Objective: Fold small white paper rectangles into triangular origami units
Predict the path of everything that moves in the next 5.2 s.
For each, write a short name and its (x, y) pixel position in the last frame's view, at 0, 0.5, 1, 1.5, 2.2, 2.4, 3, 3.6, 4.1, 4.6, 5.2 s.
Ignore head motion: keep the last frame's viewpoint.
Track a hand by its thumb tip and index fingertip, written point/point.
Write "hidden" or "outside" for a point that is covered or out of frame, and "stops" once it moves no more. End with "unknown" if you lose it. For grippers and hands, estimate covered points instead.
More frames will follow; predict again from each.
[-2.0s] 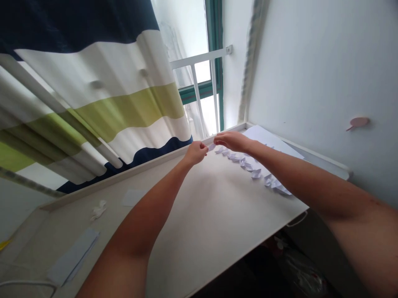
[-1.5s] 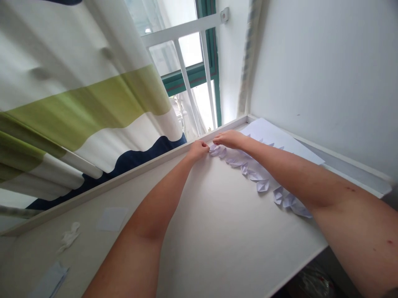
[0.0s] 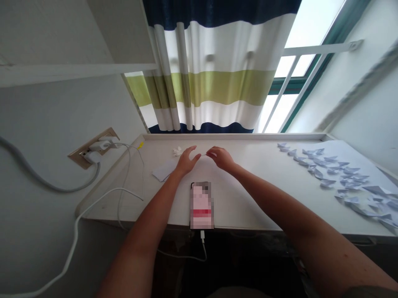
small white paper rectangle: (202, 156) (233, 156) (238, 166) (235, 166) (237, 167) (236, 166) (236, 168) (234, 164) stops
left hand: (199, 155)/(197, 147) (235, 157)/(228, 159) (232, 162)/(235, 163) (236, 167)/(235, 155) (238, 169)/(235, 170) (238, 168)/(234, 169) (239, 169)/(232, 169) (239, 167)/(234, 167) (239, 165)/(232, 168) stops
right hand: (207, 153)/(205, 155) (241, 156)/(237, 159) (244, 161)/(241, 161) (239, 164)/(234, 162) (246, 158)/(240, 162) (246, 159)/(241, 163) (245, 159)/(240, 166) (244, 160)/(239, 169) (240, 164)/(237, 173) (242, 162)/(240, 171) (239, 165)/(239, 173)

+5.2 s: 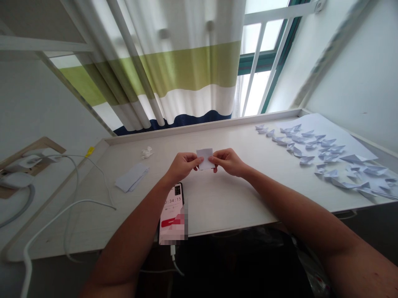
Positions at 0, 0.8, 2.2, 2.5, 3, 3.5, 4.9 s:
left hand: (207, 159)/(203, 165) (206, 161)/(205, 157) (208, 164)/(204, 169) (204, 158)/(200, 168) (207, 160)/(203, 167) (210, 161)/(204, 169) (207, 158)/(205, 161)
right hand: (207, 159)/(211, 167) (209, 160)/(206, 155) (207, 157)/(207, 159) (204, 157)/(207, 166) (204, 161)/(211, 171) (208, 155)/(212, 167) (203, 162)/(206, 149)

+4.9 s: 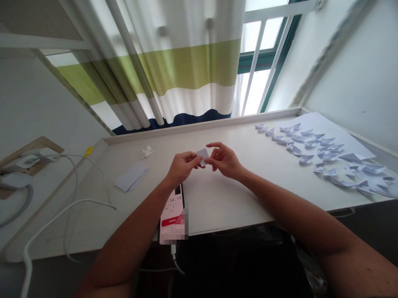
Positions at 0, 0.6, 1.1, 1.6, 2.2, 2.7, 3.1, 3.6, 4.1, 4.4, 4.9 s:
small white paper rectangle: (203, 156) (200, 155) (203, 160) (206, 161) (208, 165) (209, 167) (209, 165) (206, 157) stops
left hand: (207, 157)/(205, 160) (203, 154)/(199, 156) (210, 167)/(205, 162) (210, 161)/(211, 164) (212, 167)/(213, 167) (211, 166)/(213, 170) (212, 165)/(212, 168) (206, 156)/(208, 161) (207, 156)/(206, 158) (205, 155)/(203, 158) (206, 155)/(205, 155)
right hand: (203, 161)/(206, 148) (203, 164)/(200, 162) (204, 160)/(204, 153) (206, 157)/(207, 159) (205, 161)/(208, 162) (207, 161)/(209, 166) (207, 154)/(210, 164) (204, 160)/(205, 165) (204, 163)/(211, 170) (204, 160)/(211, 164) (206, 159)/(204, 157)

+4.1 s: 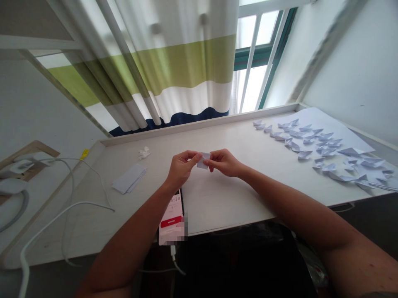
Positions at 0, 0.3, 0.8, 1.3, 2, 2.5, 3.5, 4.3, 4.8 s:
left hand: (204, 155)/(204, 157) (203, 154)/(200, 157) (203, 154)/(202, 154) (205, 159)/(202, 154) (210, 163)/(209, 160) (209, 162)/(208, 163) (204, 156)/(200, 158) (205, 157)/(204, 153) (202, 158)/(198, 149)
right hand: (202, 162)/(209, 169) (202, 159)/(209, 163) (204, 158)/(201, 156) (202, 162)/(201, 163) (202, 158)/(207, 158) (201, 159)/(209, 152) (201, 161)/(205, 161) (200, 160)/(205, 159) (201, 159)/(206, 153)

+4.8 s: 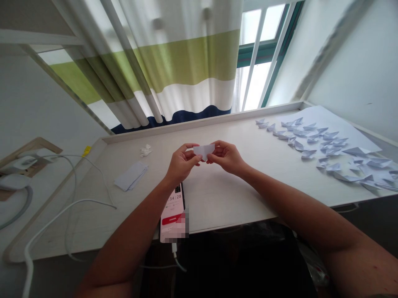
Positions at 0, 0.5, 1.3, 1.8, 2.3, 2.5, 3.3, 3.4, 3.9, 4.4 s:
right hand: (204, 158)/(208, 151) (204, 158)/(200, 150) (205, 158)/(203, 160) (206, 159)/(205, 157) (205, 156)/(210, 159) (205, 155)/(209, 160) (208, 152)/(206, 151) stops

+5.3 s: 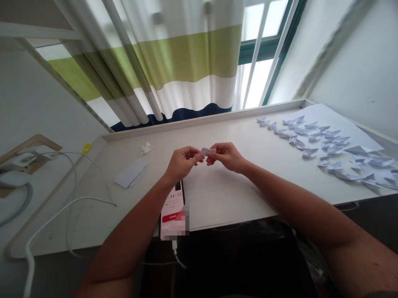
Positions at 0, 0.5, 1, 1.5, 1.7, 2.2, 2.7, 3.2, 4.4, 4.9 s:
left hand: (207, 155)/(202, 156) (206, 151)/(202, 149) (203, 147)/(200, 150) (206, 153)/(203, 152) (207, 154)/(206, 154) (207, 154)/(204, 149) (209, 155)/(206, 155) (208, 157)/(206, 156) (201, 148)/(198, 145) (199, 149)/(195, 142)
right hand: (206, 154)/(207, 157) (205, 150)/(210, 148) (206, 151)/(203, 146) (208, 149)/(206, 150) (207, 151)/(206, 153) (204, 153)/(204, 148) (203, 154)/(205, 149) (204, 154)/(206, 161) (207, 146)/(208, 152) (204, 152)/(205, 154)

